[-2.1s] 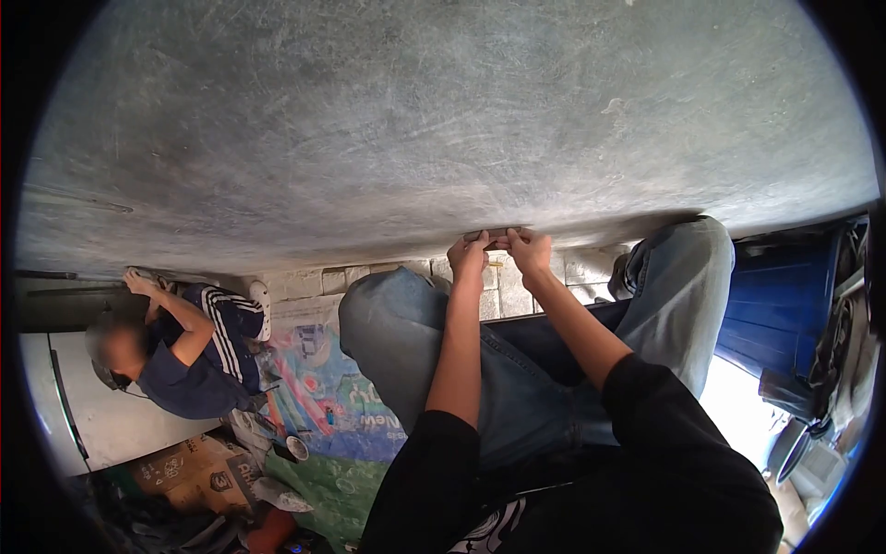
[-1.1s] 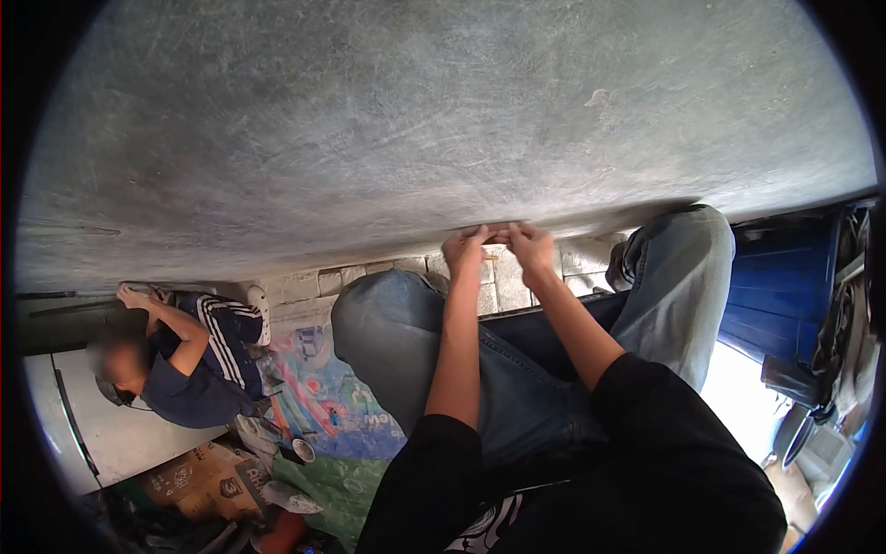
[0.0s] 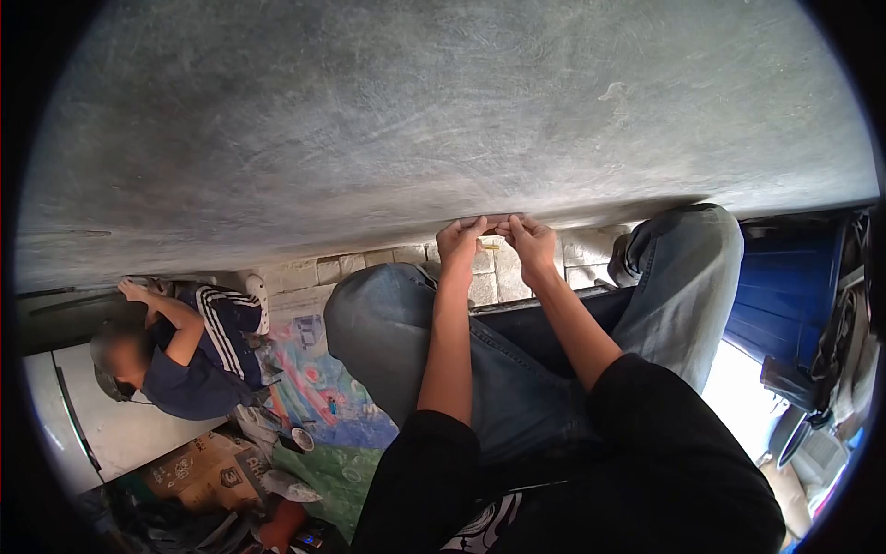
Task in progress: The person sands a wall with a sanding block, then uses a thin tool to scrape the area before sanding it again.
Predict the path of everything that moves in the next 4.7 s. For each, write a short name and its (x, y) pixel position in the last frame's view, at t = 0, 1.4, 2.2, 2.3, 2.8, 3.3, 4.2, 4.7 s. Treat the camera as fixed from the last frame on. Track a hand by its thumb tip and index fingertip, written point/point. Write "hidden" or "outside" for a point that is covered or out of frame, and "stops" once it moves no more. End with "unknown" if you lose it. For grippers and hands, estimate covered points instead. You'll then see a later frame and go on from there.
brown sanding block: (496, 223) (516, 225) (493, 228) (460, 230) (508, 226) (502, 227) (461, 230) (521, 226)
left hand: (486, 217)/(484, 221) (508, 217)/(506, 221) (485, 222)/(480, 230) (451, 224)/(449, 229) (501, 223)/(498, 227) (494, 223)/(491, 225) (453, 226)/(450, 228) (511, 224)/(516, 223)
right hand: (510, 218)/(505, 220) (536, 218)/(527, 222) (511, 221)/(503, 226) (478, 222)/(470, 227) (525, 221)/(519, 225) (519, 222)/(513, 225) (477, 224)/(472, 227) (537, 221)/(534, 229)

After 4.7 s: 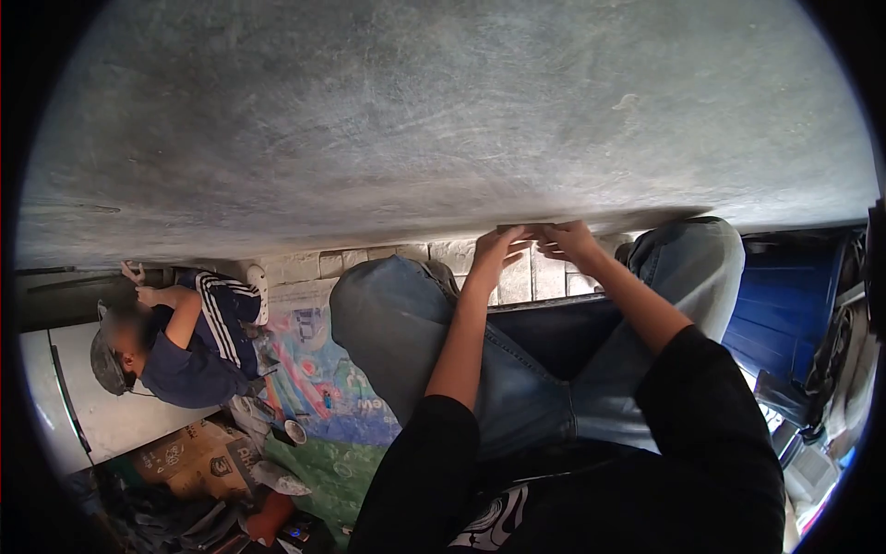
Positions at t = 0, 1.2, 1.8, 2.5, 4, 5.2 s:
brown sanding block: (529, 230) (511, 230) (489, 229) (478, 227) (443, 241) (484, 228)
left hand: (520, 228)/(524, 227) (517, 224)/(516, 223) (505, 226)/(505, 225) (497, 226)/(494, 225) (455, 244)/(451, 245) (488, 227)/(487, 228)
right hand: (545, 226)/(541, 234) (572, 269)/(576, 262) (573, 269)/(576, 262) (580, 262)/(578, 250) (578, 265)/(574, 252) (576, 266)/(579, 258)

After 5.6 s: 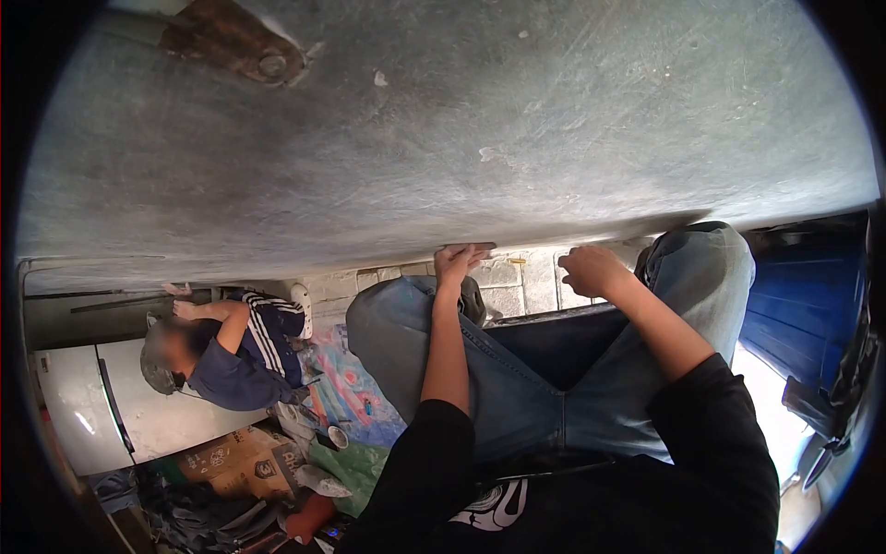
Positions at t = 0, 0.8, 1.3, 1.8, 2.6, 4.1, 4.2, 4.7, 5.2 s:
brown sanding block: (468, 248) (471, 248) (476, 248) (516, 242) stops
left hand: (476, 244)/(477, 244) (474, 245)/(477, 245) (485, 243)/(489, 243) (515, 238)/(519, 237) (522, 237)/(524, 237) (513, 239)/(515, 239) stops
right hand: (569, 282)/(571, 272) (574, 282)/(575, 271) (574, 281)/(578, 273) (569, 282)/(571, 272) (546, 259)/(552, 251) (537, 238)/(534, 242) stops

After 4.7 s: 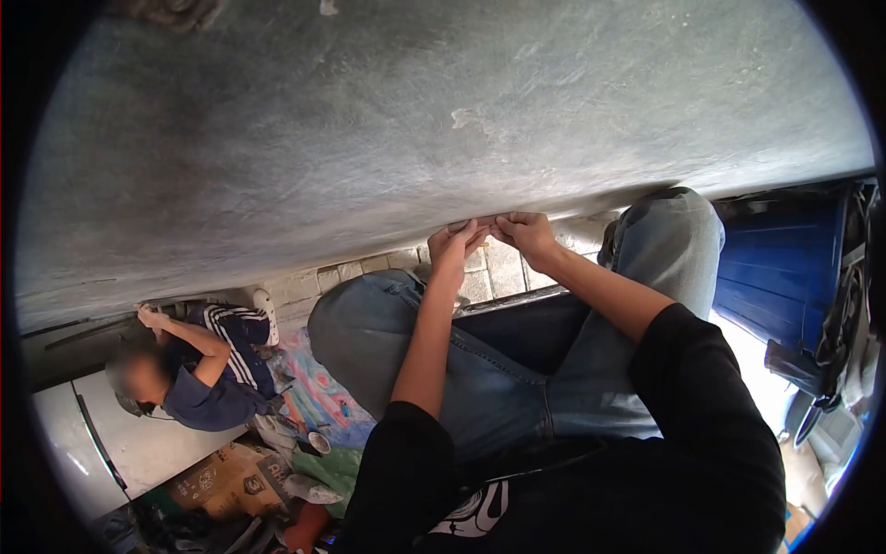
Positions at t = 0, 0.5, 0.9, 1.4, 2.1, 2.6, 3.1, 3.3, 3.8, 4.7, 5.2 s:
brown sanding block: (480, 224) (487, 224) (489, 226) (495, 225) (496, 225) (497, 223) (499, 221) (492, 220) (474, 228) stops
left hand: (477, 222)/(477, 221) (483, 222)/(481, 223) (485, 220)/(484, 222) (493, 221)/(490, 223) (491, 222)/(489, 221) (494, 219)/(490, 221) (497, 218)/(492, 220) (490, 218)/(487, 221) (476, 221)/(473, 222) stops
right hand: (500, 219)/(495, 222) (503, 221)/(499, 223) (506, 221)/(503, 222) (507, 222)/(504, 220) (508, 219)/(505, 218) (509, 220)/(506, 219) (510, 218)/(507, 220) (508, 216)/(505, 215) (524, 276)/(524, 265) stops

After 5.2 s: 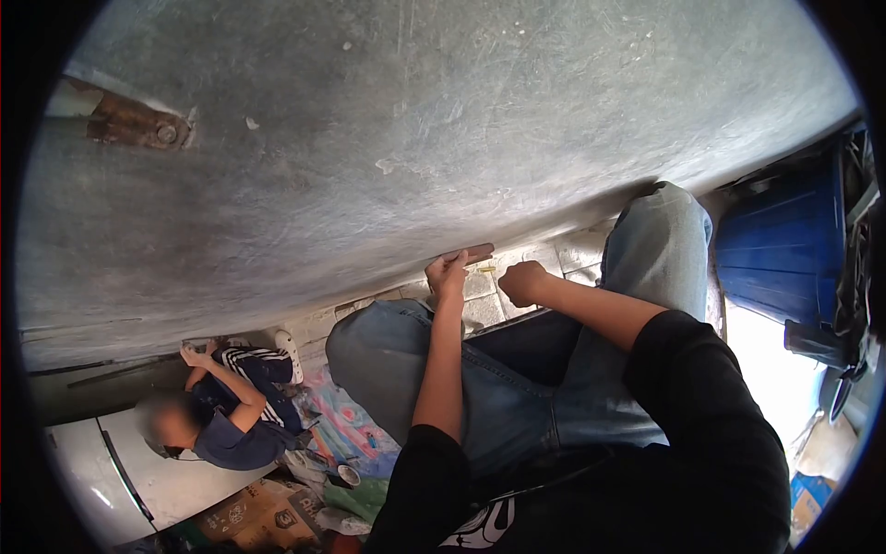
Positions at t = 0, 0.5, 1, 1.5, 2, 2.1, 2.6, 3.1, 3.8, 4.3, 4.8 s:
brown sanding block: (462, 256) (461, 256) (455, 260) (455, 259) (449, 260) (450, 261) (443, 262) (442, 264) (467, 256) (450, 260) (427, 268)
left hand: (466, 249)/(464, 249) (466, 249)/(464, 251) (459, 252)/(458, 252) (459, 251)/(458, 253) (453, 255)/(452, 254) (453, 253)/(452, 252) (446, 256)/(445, 256) (447, 255)/(445, 254) (469, 249)/(467, 251) (453, 255)/(449, 261) (428, 263)/(428, 263)

